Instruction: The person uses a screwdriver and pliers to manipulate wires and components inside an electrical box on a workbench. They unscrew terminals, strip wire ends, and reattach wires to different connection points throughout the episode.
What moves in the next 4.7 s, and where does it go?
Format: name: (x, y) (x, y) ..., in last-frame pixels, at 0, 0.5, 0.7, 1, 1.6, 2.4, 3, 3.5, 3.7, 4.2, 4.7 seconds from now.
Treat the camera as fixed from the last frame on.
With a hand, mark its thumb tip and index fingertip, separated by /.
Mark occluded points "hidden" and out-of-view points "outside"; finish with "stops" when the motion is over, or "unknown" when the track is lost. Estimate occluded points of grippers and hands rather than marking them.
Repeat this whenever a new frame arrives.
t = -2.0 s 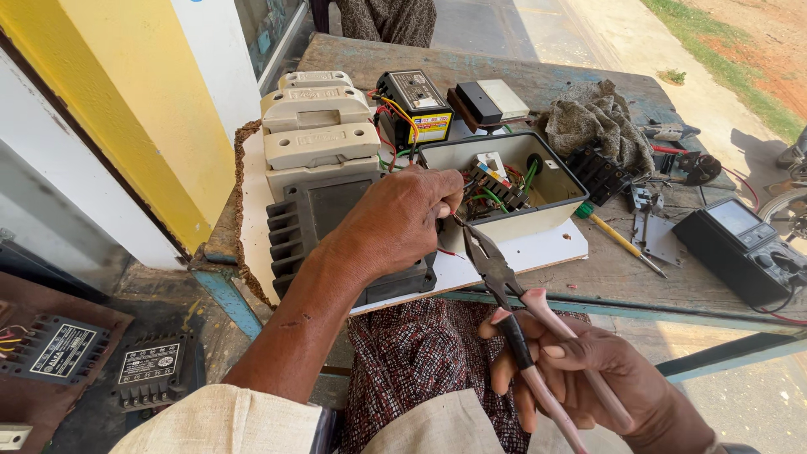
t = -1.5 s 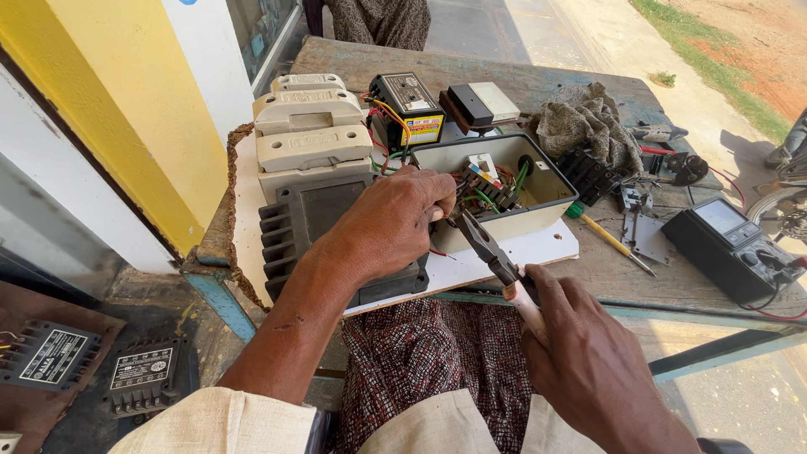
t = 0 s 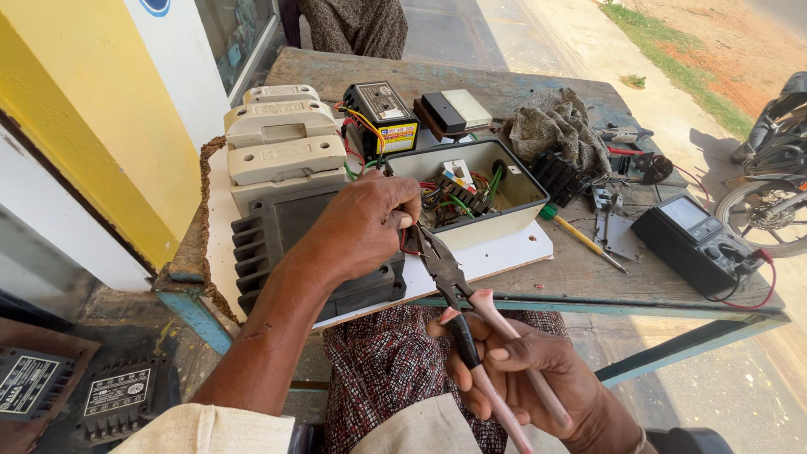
pink-handled pliers: (467, 309) (594, 270) (576, 257) (575, 266) stops
green-handled screwdriver: (567, 227) (567, 227) (567, 227) (559, 217) (629, 197) (495, 222) (441, 227) (437, 267) (433, 269) (427, 283) (465, 273)
red wires with stripped ends: (409, 235) (415, 232) (414, 233) (415, 232) (408, 216) (397, 193) (402, 155) (400, 180) (397, 169) (397, 192) (406, 205)
left hand: (404, 217)/(405, 216) (399, 227)/(404, 229) (402, 229)/(408, 227) (407, 219)/(408, 220) (416, 256)/(409, 240) (415, 204)/(412, 223) (407, 220)/(403, 229) (404, 285)/(392, 254) (397, 281)/(380, 252) (395, 236)/(397, 220) (401, 224)/(404, 209)
right hand: (471, 351)/(442, 319) (579, 303)/(606, 269) (570, 285)/(596, 251) (572, 223)/(575, 226) (632, 202)/(615, 225) (465, 218)/(454, 218) (420, 249)/(410, 251) (436, 294)/(423, 266) (433, 307)/(425, 265) (435, 317)/(427, 284) (448, 320)/(434, 291)

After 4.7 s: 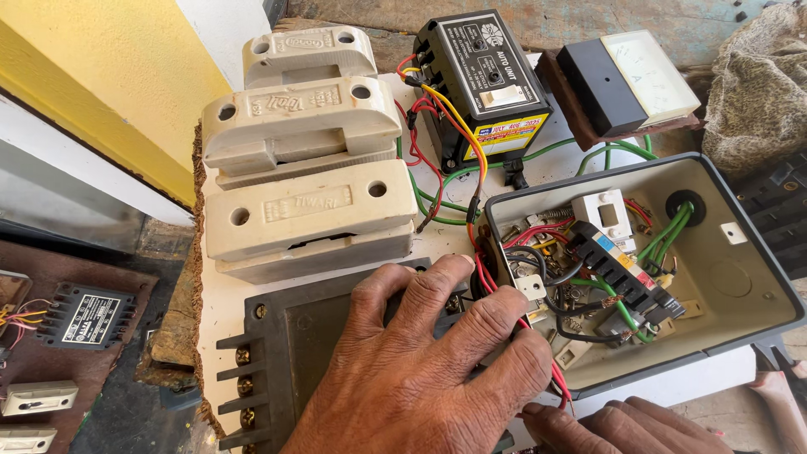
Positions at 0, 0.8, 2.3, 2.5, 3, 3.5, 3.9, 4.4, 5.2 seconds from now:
green-handled screwdriver: (626, 450) (760, 444) (719, 364) (699, 431) outside outside outside outside (536, 435)
red wires with stripped ends: (545, 353) (547, 385) stops
left hand: (528, 390)/(534, 346) (526, 409)/(537, 359) outside/(560, 440) outside outside outside outside/(614, 442) outside outside/(561, 434)
right hand: (558, 447)/(541, 402) (656, 427)/(660, 393) unknown

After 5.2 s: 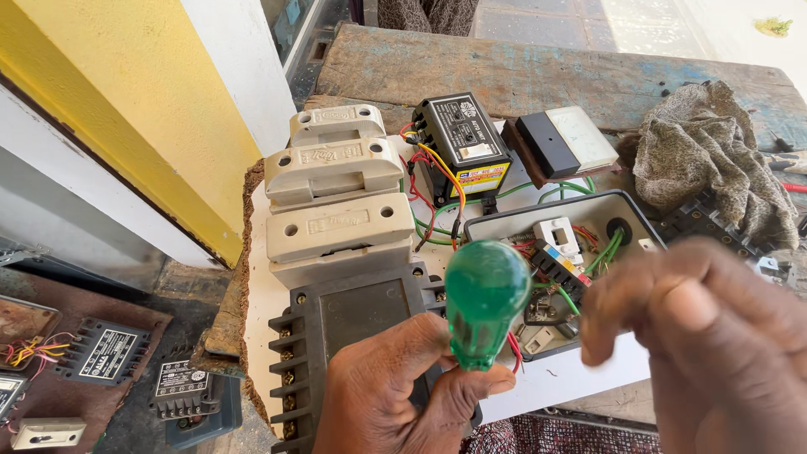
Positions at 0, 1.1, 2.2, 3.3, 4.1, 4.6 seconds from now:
green-handled screwdriver: (477, 347) (423, 366) (436, 365) (505, 326) (535, 299) (519, 303)
red wires with stripped ends: (513, 347) (491, 332) (497, 331) hidden (498, 278) (498, 278)
left hand: (506, 369)/(493, 348) (469, 379)/(447, 362) (480, 379)/(457, 357) (498, 362)/(478, 322) (511, 374)/(505, 344) (508, 377)/(493, 352)
right hand: (675, 295)/(612, 321) (489, 386)/(493, 389) (508, 385)/(500, 386) (495, 338)/(467, 191) (528, 338)/(513, 211) (522, 333)/(507, 218)

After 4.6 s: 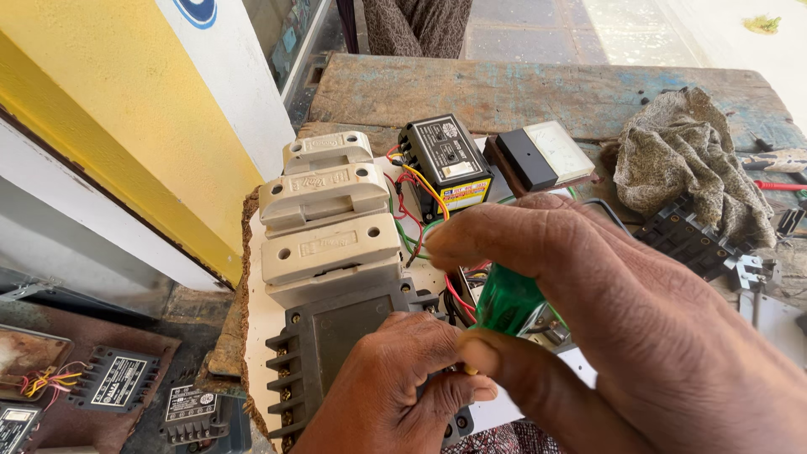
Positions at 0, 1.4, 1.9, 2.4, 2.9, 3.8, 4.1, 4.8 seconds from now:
green-handled screwdriver: (494, 322) (497, 349) (479, 312) (492, 351) (490, 328) (485, 291) (472, 289) (498, 298)
left hand: (491, 394)/(477, 369) (484, 380)/(475, 373) (475, 376)/(484, 360) (474, 371)/(488, 362) (452, 372)/(486, 357) (481, 352)/(490, 333) (478, 344)/(489, 336) (482, 357)/(485, 342)
right hand: (490, 353)/(470, 245) (406, 277)/(418, 313) (509, 223)/(467, 345) (461, 242)/(485, 358) (462, 285)/(521, 363) (479, 186)/(457, 281) (439, 153)/(433, 277) (497, 182)/(492, 315)

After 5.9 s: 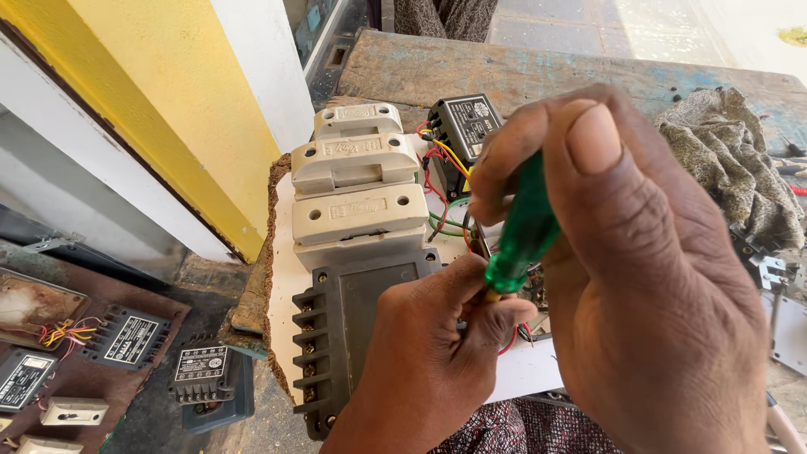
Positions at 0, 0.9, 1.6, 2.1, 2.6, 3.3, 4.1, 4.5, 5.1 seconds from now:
green-handled screwdriver: (504, 275) (513, 302) (395, 236) (494, 259) (475, 281) (485, 295) (478, 280) stops
red wires with stripped ends: (513, 338) (513, 338) (513, 338) (511, 302) (503, 327) (491, 324) (489, 318) (479, 268) (480, 265)
left hand: (522, 298)/(517, 288) (515, 316)/(520, 281) (439, 258)/(465, 263) (468, 283)/(478, 268) (483, 329)/(455, 323) (465, 316)/(457, 314) (461, 301)/(449, 296) (466, 309)/(455, 296) (468, 308)/(465, 294)
right hand: (616, 97)/(501, 171) (620, 68)/(508, 217) (511, 309)/(521, 289) (510, 321)/(497, 302) (503, 331)/(474, 297) (496, 329)/(478, 306) (507, 351)/(491, 324) (510, 348)/(498, 329) (507, 351)/(501, 333)

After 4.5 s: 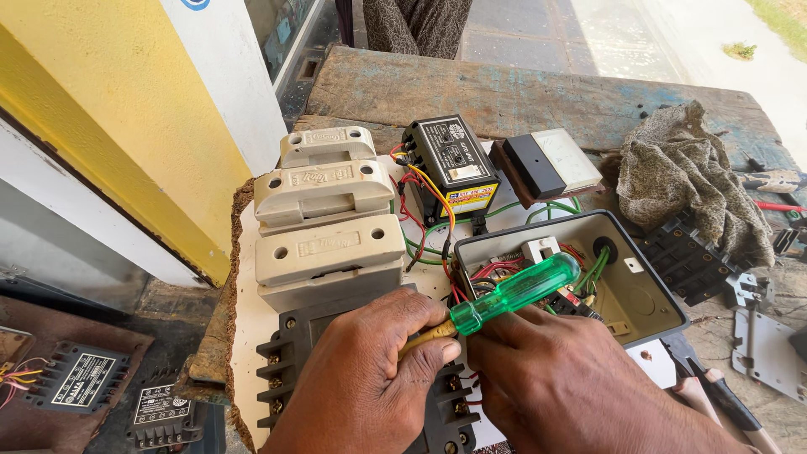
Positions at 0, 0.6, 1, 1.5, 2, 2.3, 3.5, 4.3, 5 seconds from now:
green-handled screwdriver: (462, 320) (462, 323) (464, 324) (464, 325) (453, 276) (433, 290) (424, 305) (391, 279) (378, 277)
red wires with stripped ends: (460, 303) (462, 300) (463, 301) (463, 300) (479, 330) (476, 324) (474, 331) (471, 326) (470, 324)
left hand: (448, 350)/(435, 335) (450, 349)/(446, 333) (448, 350)/(448, 332) (451, 350)/(444, 335) (452, 308)/(463, 297) (446, 317)/(459, 305) (451, 337)/(445, 323) (417, 311)/(413, 292) (406, 308)/(401, 287)
right hand: (495, 385)/(482, 364) (492, 387)/(485, 368) (493, 387)/(483, 369) (495, 388)/(486, 369) (494, 392)/(485, 371) (492, 390)/(474, 357) (488, 393)/(485, 366) (479, 391)/(474, 362) (477, 389)/(473, 365)

